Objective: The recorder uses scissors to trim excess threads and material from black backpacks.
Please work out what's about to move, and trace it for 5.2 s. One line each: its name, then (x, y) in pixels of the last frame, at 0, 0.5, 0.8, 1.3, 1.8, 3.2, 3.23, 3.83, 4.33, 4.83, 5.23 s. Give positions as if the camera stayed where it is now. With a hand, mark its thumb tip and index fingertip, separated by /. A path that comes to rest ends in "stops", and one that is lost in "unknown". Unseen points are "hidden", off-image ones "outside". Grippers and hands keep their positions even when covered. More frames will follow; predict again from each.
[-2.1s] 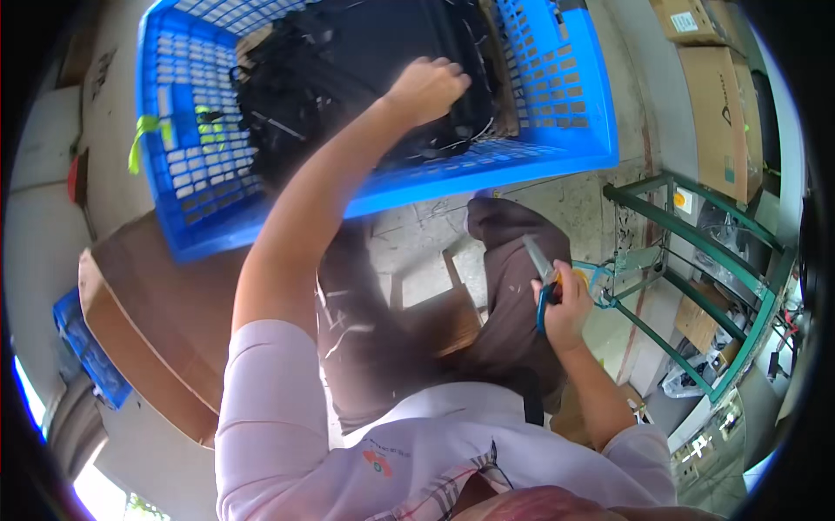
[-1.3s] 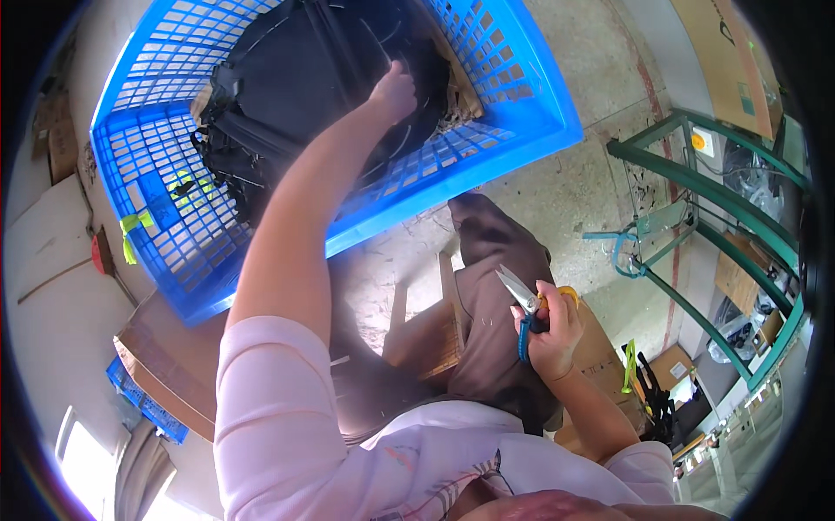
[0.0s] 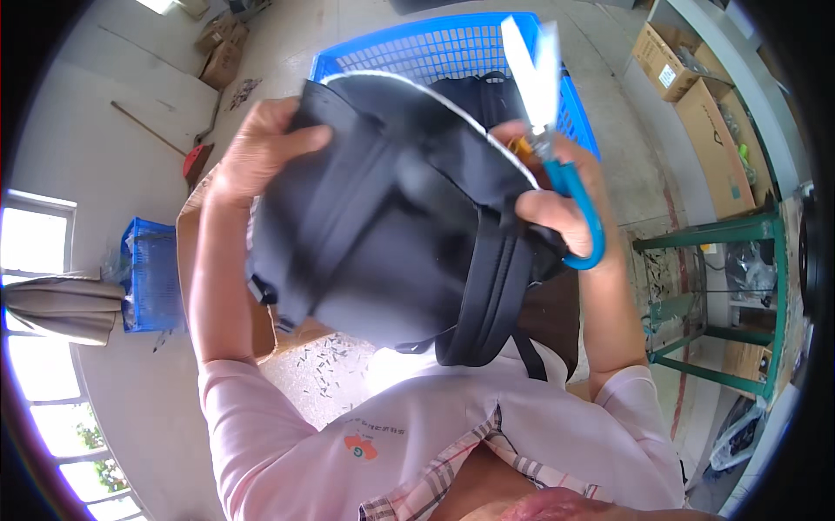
scissors with teal and yellow handles: (544, 146) (588, 185) (585, 128) (567, 126) (584, 141) (516, 148) (515, 143) (613, 85) (542, 224) (522, 211) (514, 207)
black backpack: (398, 215) (435, 221) (452, 229) (479, 237) (477, 243) (469, 260) (470, 261) (444, 211) (417, 223) (411, 231) (410, 233)
left hand: (330, 140)/(335, 123) (376, 135)/(376, 127) (429, 149)/(424, 134) (456, 180)/(444, 165) (477, 191)/(448, 189) (501, 220)/(491, 190) (488, 222)/(479, 180) (293, 183)/(285, 154) (294, 179)/(290, 158) (289, 191)/(281, 171) (286, 199)/(277, 181)
right hand: (513, 207)/(502, 139) (551, 218)/(560, 166) (551, 174)/(557, 115) (547, 182)/(551, 115) (600, 219)/(611, 141) (513, 202)/(494, 151) (515, 198)/(493, 148) (561, 148)/(553, 90) (525, 275)/(533, 208) (519, 254)/(531, 203) (511, 254)/(520, 198)

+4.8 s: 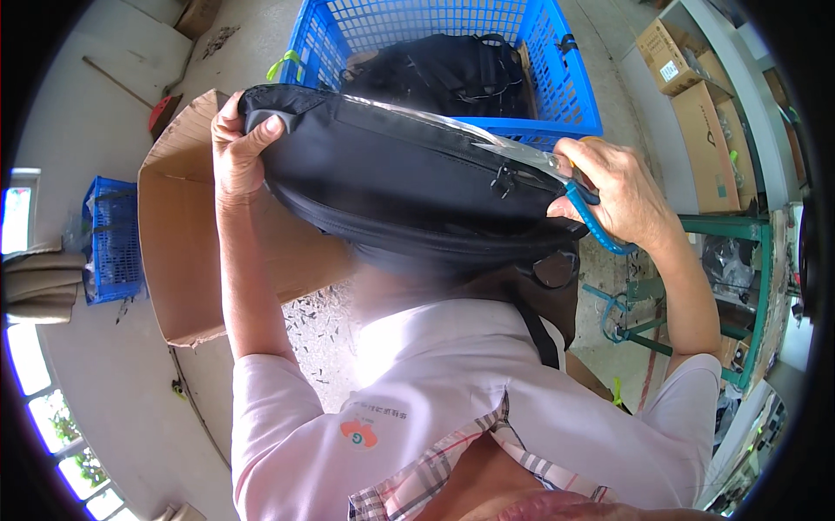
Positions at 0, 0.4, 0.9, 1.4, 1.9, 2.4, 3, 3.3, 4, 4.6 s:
scissors with teal and yellow handles: (558, 171) (554, 165) (528, 162) (501, 155) (465, 147) (446, 145) (603, 86) (554, 175) (548, 141) (523, 220)
black backpack: (411, 182) (406, 183) (393, 191) (380, 192) (379, 196) (378, 199) (358, 167) (371, 72) (400, 159) (368, 220)
left hand: (280, 122)/(271, 99) (274, 133)/(265, 111) (273, 150)/(259, 122) (275, 156)/(259, 131) unknown
right hand: (551, 216)/(568, 163) (546, 215)/(560, 156) (523, 219)/(534, 157) (501, 219)/(512, 153) (472, 207)/(490, 144) (452, 203)/(468, 143) (613, 128)/(570, 84) (548, 143)/(520, 97) (473, 157)/(454, 106) (494, 258)/(511, 217)

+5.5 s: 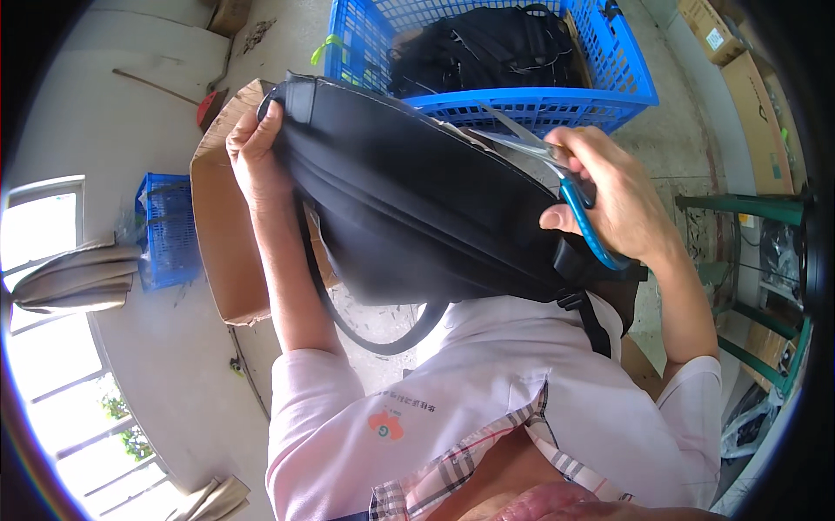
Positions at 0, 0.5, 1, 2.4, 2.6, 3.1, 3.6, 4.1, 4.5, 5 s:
scissors with teal and yellow handles: (556, 160) (501, 154) (491, 161) (460, 155) (470, 153) (464, 88) (472, 99) (480, 93) (516, 92) (515, 98)
black backpack: (417, 198) (420, 205) (429, 212) (426, 226) (425, 221) (423, 196) (425, 202) (424, 200) (430, 200) (433, 202)
left hand: (273, 105)/(276, 85) (275, 114)/(284, 110) (286, 123)/(296, 124) (298, 142)/(307, 135) (298, 139)/(308, 132) (316, 105)/(320, 111) (323, 103)/(328, 110) (336, 107)/(336, 112) (358, 108)/(351, 110) (375, 107)/(368, 109)
right hand: (541, 226)/(560, 148) (493, 203)/(513, 151) (486, 206)/(509, 162) (462, 207)/(469, 146) (460, 200)/(471, 144) (464, 167)/(484, 87) (466, 165)/(488, 99) (479, 160)/(504, 100) (513, 161)/(533, 94) (517, 161)/(525, 100)

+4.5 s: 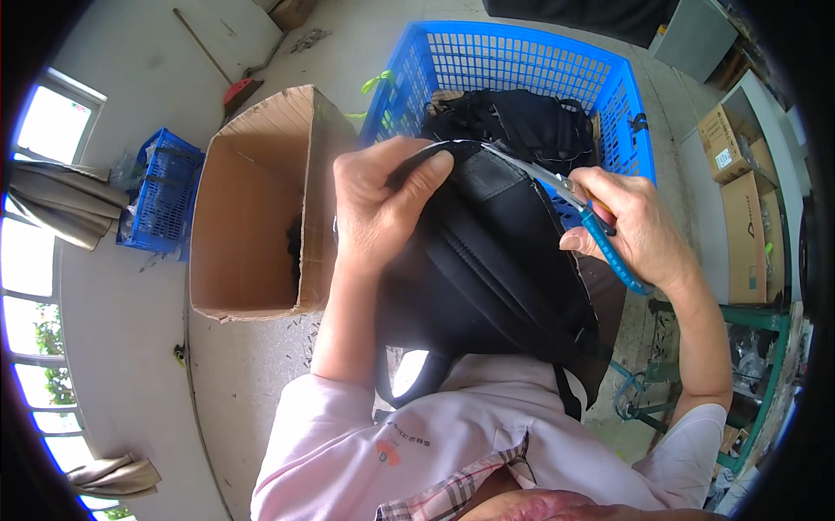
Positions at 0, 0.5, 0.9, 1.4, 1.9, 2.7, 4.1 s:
scissors with teal and yellow handles: (571, 193) (568, 197) (557, 191) (561, 183) (561, 196) (559, 195) (646, 151)
black backpack: (483, 260) (485, 263) (480, 260) (476, 257) (476, 255) (478, 256) (519, 224)
left hand: (451, 162)/(438, 160) (465, 167)/(453, 165) (467, 163)/(454, 167) (468, 156)/(458, 154) (454, 156)/(445, 153) (456, 158)/(447, 155) (378, 257)/(412, 249)
right hand: (555, 247)/(581, 197) (555, 247)/(574, 200) (541, 244)/(561, 190) (533, 234)/(541, 184) (539, 256)/(562, 181) (540, 243)/(565, 198) (640, 190)/(626, 182)

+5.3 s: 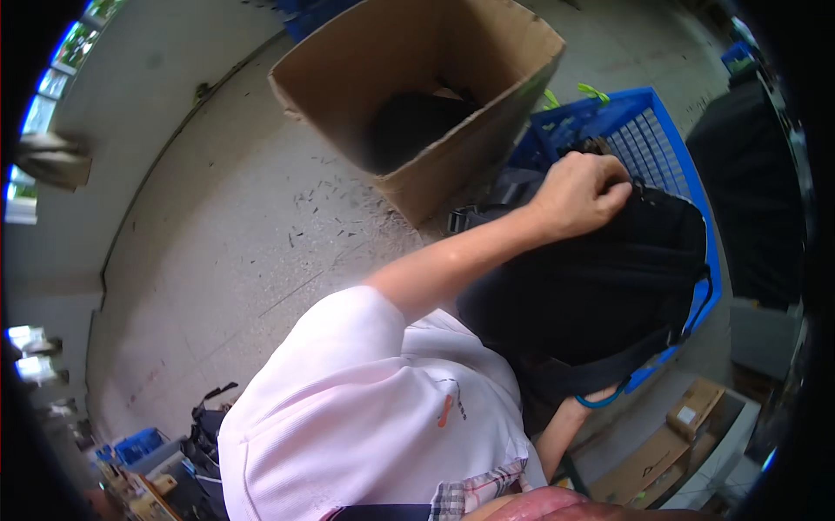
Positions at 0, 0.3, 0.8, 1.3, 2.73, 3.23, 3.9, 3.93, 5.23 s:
scissors with teal and yellow handles: (620, 386) (630, 390) (738, 386) (718, 357) (728, 340) (743, 346) (556, 383) (555, 384) (635, 390)
black backpack: (587, 280) (601, 286) (656, 340) (652, 351) (647, 329) (370, 60) hidden hidden hidden
black backpack: (680, 287) (680, 287) (680, 287) (680, 287) (680, 287) (680, 287) (665, 227) (659, 229) (642, 303)
left hand: (618, 194)/(612, 184) (605, 233)/(622, 203) (654, 295)/(685, 279) (649, 318)/(677, 297) (653, 299)/(681, 282) outside (598, 188)/(598, 185) (600, 199)/(601, 196) (596, 292)/(588, 289)
right hand: (610, 365)/(618, 346) (625, 385)/(635, 369) (702, 409)/(754, 362) (693, 401)/(728, 351) (706, 370)/(742, 323) (739, 331)/(743, 318) (545, 390)/(567, 387) (543, 389)/(565, 386) (627, 382)/(630, 375)

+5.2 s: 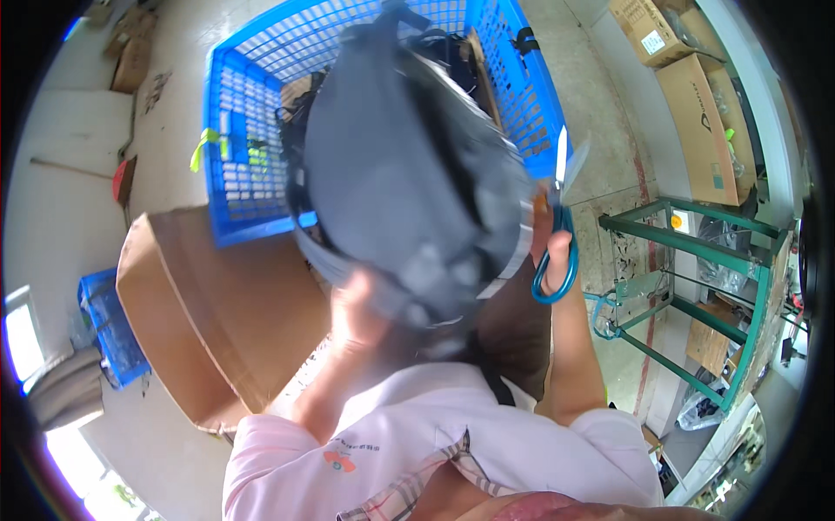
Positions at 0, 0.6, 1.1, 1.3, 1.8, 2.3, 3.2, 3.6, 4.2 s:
scissors with teal and yellow handles: (558, 203) (516, 303) (548, 458) (553, 396) (571, 406) (560, 406) (538, 420) (561, 421) (545, 428)
black backpack: (404, 182) (397, 245) (391, 403) (391, 472) outside outside outside outside outside
left hand: (363, 269)/(377, 247) (456, 291)/(471, 273) (259, 438)/(206, 344) (288, 352)/(275, 312) (275, 355)/(261, 338) (272, 373)/(255, 361) (272, 404)/(249, 386) (277, 410)/(251, 390) (287, 421)/(262, 406)
right hand: (531, 225)/(533, 197) (476, 316)/(505, 268) (480, 475)/(482, 417) (496, 431)/(511, 367) (535, 441)/(579, 392) (534, 439)/(570, 407) (529, 446)/(565, 429) (544, 446)/(574, 429) (544, 462)/(562, 426)

